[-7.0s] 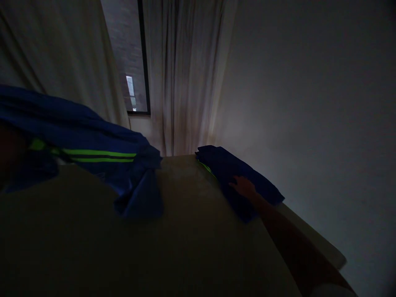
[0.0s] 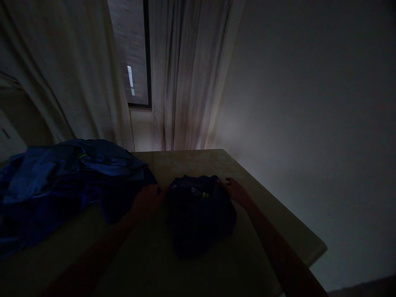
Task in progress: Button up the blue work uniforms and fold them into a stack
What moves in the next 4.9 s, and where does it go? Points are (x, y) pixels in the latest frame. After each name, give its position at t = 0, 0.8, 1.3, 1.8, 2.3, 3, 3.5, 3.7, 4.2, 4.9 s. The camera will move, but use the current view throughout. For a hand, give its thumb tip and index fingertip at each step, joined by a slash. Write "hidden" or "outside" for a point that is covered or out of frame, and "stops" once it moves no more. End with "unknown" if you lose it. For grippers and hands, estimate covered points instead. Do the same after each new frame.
navy short-sleeved work shirt: (198, 210) (183, 154) (198, 204) (196, 202) (196, 192) (198, 184) (200, 183) (199, 192) (197, 212) (198, 210)
right hand: (217, 184)/(221, 184) (258, 127)/(251, 128) (220, 204)/(221, 193) (250, 208)/(245, 200) (237, 213)/(234, 209) (243, 195)/(239, 195) (245, 195)/(240, 198) (248, 200)/(245, 204) (246, 213)/(242, 206) (231, 232)/(226, 218)

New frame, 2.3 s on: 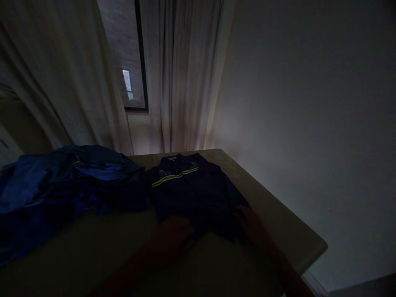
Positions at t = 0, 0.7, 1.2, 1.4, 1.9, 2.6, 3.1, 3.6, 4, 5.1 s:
navy short-sleeved work shirt: (192, 194) (194, 185) (196, 184) (195, 193) (193, 214) (193, 212) (193, 222) (178, 221) (177, 216) (178, 209)
left hand: (187, 234)/(194, 226) (189, 207)/(194, 197) (197, 201)/(201, 199) (200, 228)/(203, 227) (206, 261)/(209, 268) (175, 249)/(187, 242) (185, 243)/(185, 227) (128, 191)/(129, 187) (113, 175)/(114, 176) (175, 185)/(177, 185)
right hand: (234, 213)/(232, 209) (239, 195)/(236, 195) (241, 195)/(237, 198) (244, 199)/(242, 203) (242, 213)/(238, 206) (228, 233)/(223, 218) (228, 218)/(224, 204) (205, 210)/(205, 199) (215, 171)/(213, 170) (179, 190)/(178, 190)

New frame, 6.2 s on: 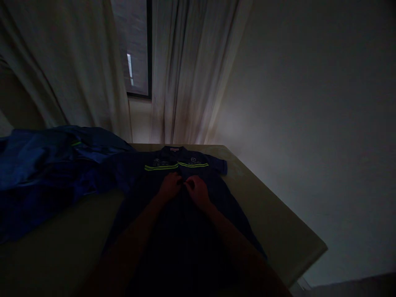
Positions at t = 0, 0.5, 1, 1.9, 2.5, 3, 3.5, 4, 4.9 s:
navy short-sleeved work shirt: (183, 208) (182, 212) (180, 214) (184, 214) (184, 220) (184, 223) (185, 229) (187, 230) (190, 226)
left hand: (179, 183)/(183, 184) (185, 189)/(187, 192) (188, 199)/(191, 197) (202, 202)/(206, 204) (177, 274)/(185, 261) outside/(197, 269) outside/(213, 285) (180, 206)/(185, 211) (187, 198)/(189, 199)
right hand: (185, 184)/(186, 184) (189, 200)/(186, 200) (195, 195)/(196, 195) (204, 211)/(207, 214) (234, 261)/(224, 255) (219, 277)/(211, 267) outside (184, 205)/(189, 199) (192, 198)/(192, 196)

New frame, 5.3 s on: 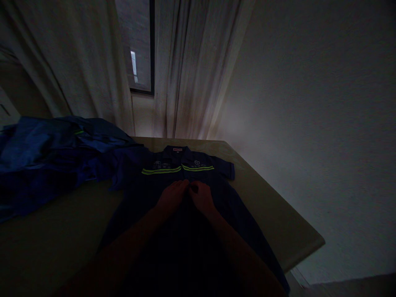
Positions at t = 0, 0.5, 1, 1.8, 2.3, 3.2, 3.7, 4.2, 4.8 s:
left hand: (185, 189)/(188, 191) (184, 188)/(187, 190) (181, 189)/(187, 189) (185, 187)/(188, 187) (181, 189)/(186, 186) (184, 190)/(183, 190) (183, 190)/(185, 188) (185, 188)/(186, 188) (182, 178)/(181, 169)
right hand: (188, 188)/(187, 187) (189, 189)/(189, 189) (189, 187)/(185, 190) (187, 190)/(187, 188) (189, 189)/(187, 188) (190, 188)/(187, 188) (189, 187)/(186, 186) (189, 187)/(187, 186) (185, 179)/(189, 180)

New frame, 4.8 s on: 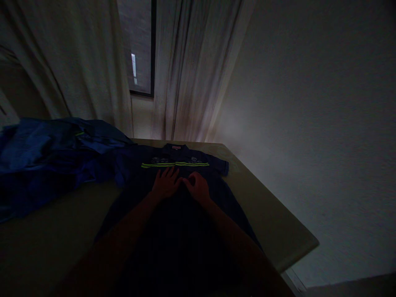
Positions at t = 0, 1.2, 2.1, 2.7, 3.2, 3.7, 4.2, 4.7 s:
left hand: (180, 180)/(179, 172) (182, 198)/(185, 197) (180, 199)/(181, 199) (183, 202)/(183, 199) (183, 201)/(183, 198) (185, 200)/(183, 200) (185, 203)/(183, 198) (181, 198)/(181, 196)
right hand: (183, 181)/(187, 182) (187, 197)/(185, 198) (187, 196)/(187, 199) (185, 200)/(186, 201) (186, 198)/(186, 198) (186, 200)/(185, 200) (186, 198)/(187, 199) (184, 193)/(184, 195)

